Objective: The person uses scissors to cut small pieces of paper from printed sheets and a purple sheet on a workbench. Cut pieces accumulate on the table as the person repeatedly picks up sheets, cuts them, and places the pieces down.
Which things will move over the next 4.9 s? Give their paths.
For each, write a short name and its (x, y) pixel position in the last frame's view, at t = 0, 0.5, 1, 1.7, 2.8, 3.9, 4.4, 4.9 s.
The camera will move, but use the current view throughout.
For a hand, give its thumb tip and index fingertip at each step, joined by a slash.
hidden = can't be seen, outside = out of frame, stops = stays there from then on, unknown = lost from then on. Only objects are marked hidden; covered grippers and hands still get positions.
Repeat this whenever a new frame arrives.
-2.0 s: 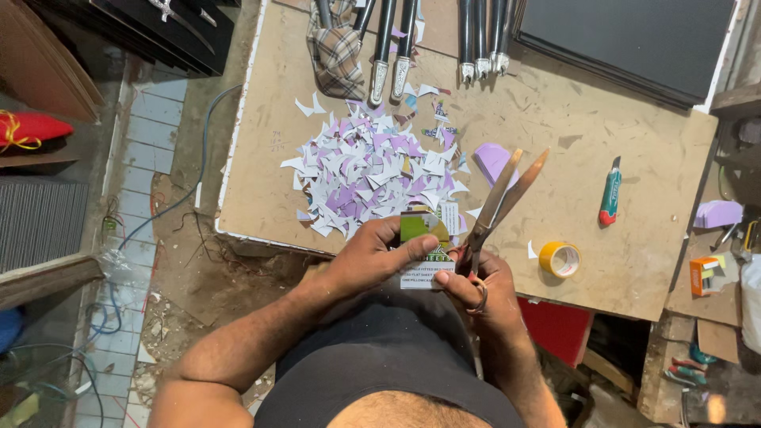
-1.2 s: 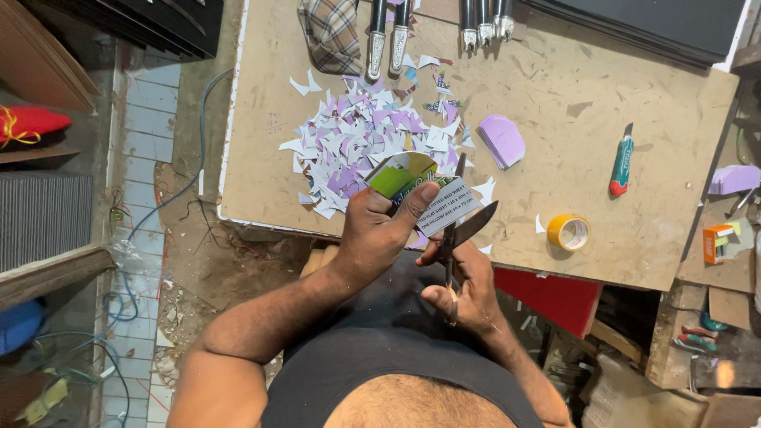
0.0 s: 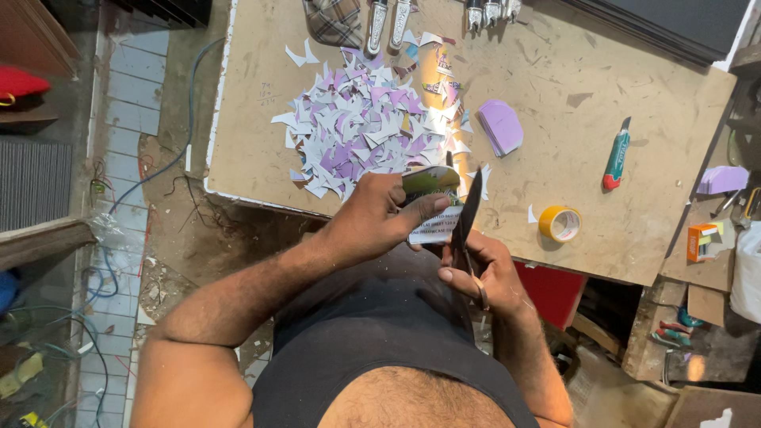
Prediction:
large metal scissors: (459, 238) (463, 229) (518, 209) (535, 182) (535, 182) (535, 182) (512, 214) (505, 231)
green and white printed card: (433, 204) (428, 206) (418, 175) (496, 134) stops
green and white printed card: hidden hidden hidden (425, 185) (433, 180) (452, 166) (442, 171) (449, 191)
left hand: (443, 203)/(450, 185) (438, 209)/(439, 211) (413, 174)/(418, 187) (406, 189)/(394, 183) (411, 192)/(410, 164) (459, 158)/(460, 151) (445, 161)/(447, 159) (454, 173)/(456, 175)
right hand: (447, 275)/(450, 261) (456, 271)/(453, 257) (497, 228)/(512, 228) (474, 185)/(484, 173) (459, 193)/(464, 185) (454, 189)/(458, 177) (486, 248)/(505, 242) (483, 265)/(479, 264)

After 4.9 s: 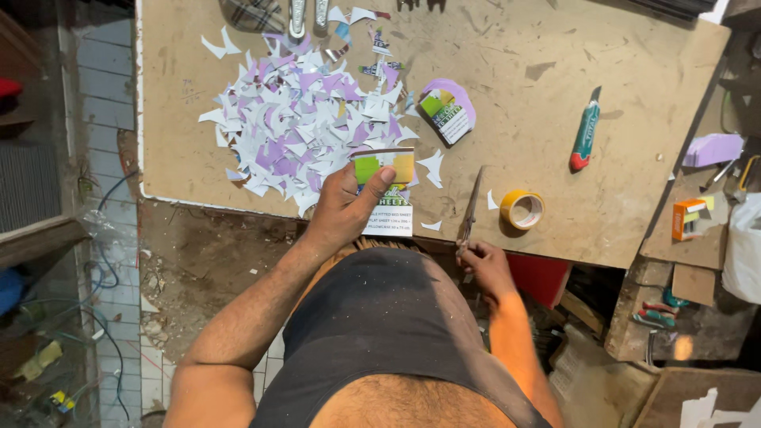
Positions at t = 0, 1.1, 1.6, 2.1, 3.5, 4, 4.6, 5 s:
large metal scissors: (470, 218) (438, 233) (441, 244) (430, 229) (433, 223) (440, 226) (433, 228) (453, 198)
green and white printed card: (385, 193) (411, 225) (401, 245) (383, 251) (398, 188) (397, 196) (388, 204) (372, 170)
left hand: (386, 174)/(395, 172) (421, 199)/(423, 207) (422, 217)/(438, 216) (411, 232)/(424, 245) (411, 189)/(415, 171) (409, 199)/(418, 172) (403, 212)/(412, 209) (382, 171)/(386, 170)
right hand: (457, 248)/(453, 246) (416, 265)/(409, 253) (433, 274)/(432, 266) (434, 277)/(444, 272) (413, 272)/(420, 231) (425, 262)/(421, 240) (427, 263)/(430, 251) (440, 228)/(460, 232)

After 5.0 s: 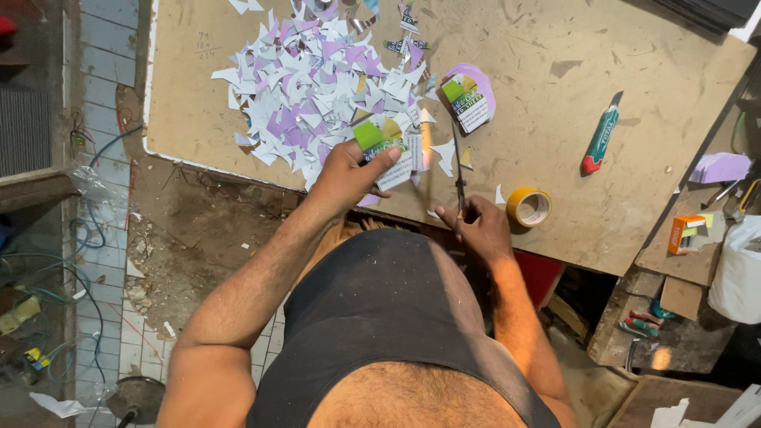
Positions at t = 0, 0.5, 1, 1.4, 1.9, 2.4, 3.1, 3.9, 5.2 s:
large metal scissors: (460, 188) (466, 189) (471, 191) (476, 192) (476, 192) (476, 192) (476, 192) (475, 191) (427, 192)
green and white printed card: (384, 151) (435, 143) (468, 95) stops
green and white printed card: (397, 151) (397, 151) (397, 151) (397, 151) (395, 152) (402, 156) (407, 164) (410, 127) (341, 214)
left hand: (393, 153)/(396, 153) (428, 151)/(436, 160) (370, 153)/(358, 141) (378, 159)/(362, 138) (385, 158)/(364, 129) (382, 155)/(380, 117) (392, 164)/(404, 147) (383, 105)/(386, 109) (405, 162)/(413, 164)
right hand: (443, 217)/(462, 223) (450, 168)/(452, 152) (432, 159)/(442, 149) (415, 174)/(430, 156) (412, 167)/(418, 162) (427, 168)/(431, 160) (406, 166)/(415, 156) (474, 205)/(485, 192) (388, 240)/(388, 221)

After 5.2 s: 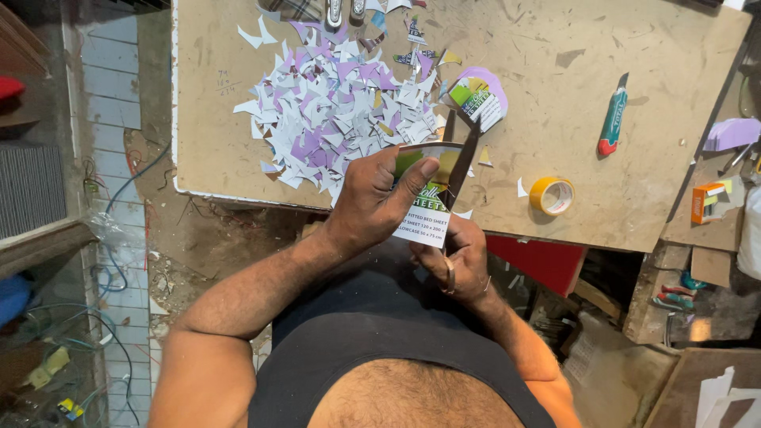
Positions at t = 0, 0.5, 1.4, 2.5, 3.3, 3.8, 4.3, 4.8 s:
large metal scissors: (451, 196) (444, 210) (460, 169) (428, 201) (432, 194) (430, 195) (506, 162) (525, 162)
green and white printed card: (426, 195) (404, 212) (402, 194) (389, 157) (375, 161) (370, 166) (380, 144) (460, 137)
left hand: (431, 168)/(437, 170) (422, 183)/(429, 191) (404, 187)/(416, 187) (408, 155)/(415, 152) (402, 155)/(412, 154) (398, 167)/(401, 179) (390, 150)/(396, 157) (452, 153)/(447, 151)
right hand: (416, 246)/(413, 229) (431, 251)/(425, 236) (428, 218)/(428, 208) (407, 243)/(414, 201) (416, 237)/(431, 236) (423, 238)/(446, 236) (478, 187)/(482, 196) (470, 161)/(477, 142)

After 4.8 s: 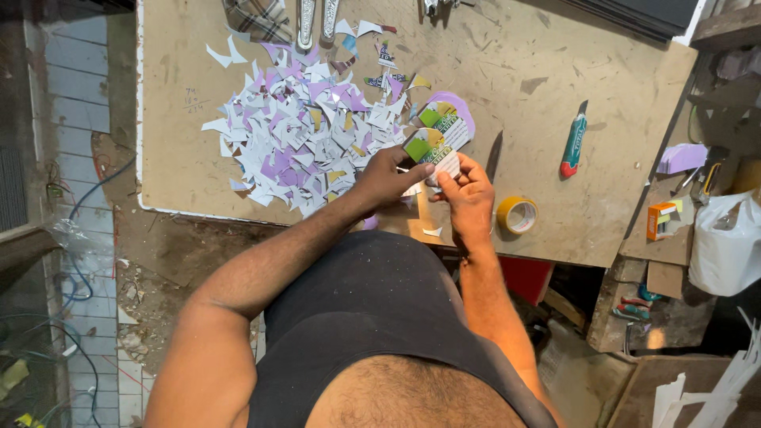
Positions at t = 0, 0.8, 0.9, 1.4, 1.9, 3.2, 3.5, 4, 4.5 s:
large metal scissors: (491, 166) (491, 166) (491, 166) (491, 166) (491, 166) (491, 166) (491, 166) (485, 177) (462, 206)
green and white printed card: (433, 155) (445, 115) stops
green and white printed card: (388, 182) (388, 182) (388, 182) (386, 179) (386, 184) (395, 181) (421, 151) (376, 156) (380, 207)
left hand: (426, 168)/(422, 166) (378, 173)/(363, 163) (380, 171)/(365, 160) (385, 163)/(372, 151) (392, 158)/(378, 147) (379, 179)/(392, 159) (402, 142)/(407, 134) (358, 136)/(363, 135) (380, 174)/(395, 170)
right hand: (444, 176)/(450, 157) (412, 187)/(421, 168) (411, 185)/(424, 165) (416, 179)/(427, 162) (419, 176)/(427, 164) (405, 181)/(401, 163) (397, 168)/(403, 152) (469, 195)/(487, 189) (455, 232)/(447, 227)

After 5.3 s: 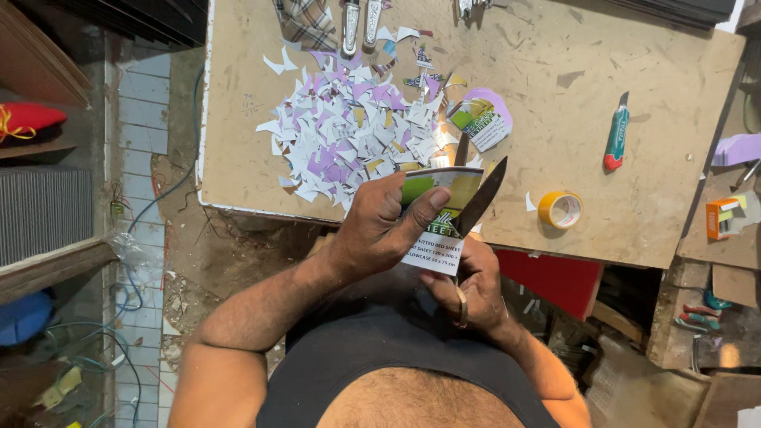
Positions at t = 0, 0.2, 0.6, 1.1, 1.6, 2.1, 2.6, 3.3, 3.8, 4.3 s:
large metal scissors: (459, 232) (460, 235) (461, 236) (449, 220) (464, 185) (425, 221) (427, 224) (435, 229) (445, 205) (502, 187)
green and white printed card: (436, 220) (425, 229) (419, 245) (400, 230) (407, 218) (391, 177) (393, 185) (389, 196) (397, 184) (414, 169)
left hand: (441, 200)/(444, 204) (434, 205)/(444, 210) (433, 224)/(446, 230) (415, 204)/(424, 218) (412, 225)/(424, 220) (403, 184)/(412, 187) (401, 186)/(408, 168) (399, 203)/(409, 199) (403, 191)/(409, 195) (411, 171)/(417, 178)
right hand: (428, 273)/(424, 262) (438, 277)/(428, 257) (451, 283)/(460, 279) (439, 258)/(442, 259) (435, 239)/(439, 230) (409, 282)/(412, 230) (408, 259)/(418, 246) (429, 272)/(431, 255) (446, 247)/(445, 232) (482, 205)/(493, 203)

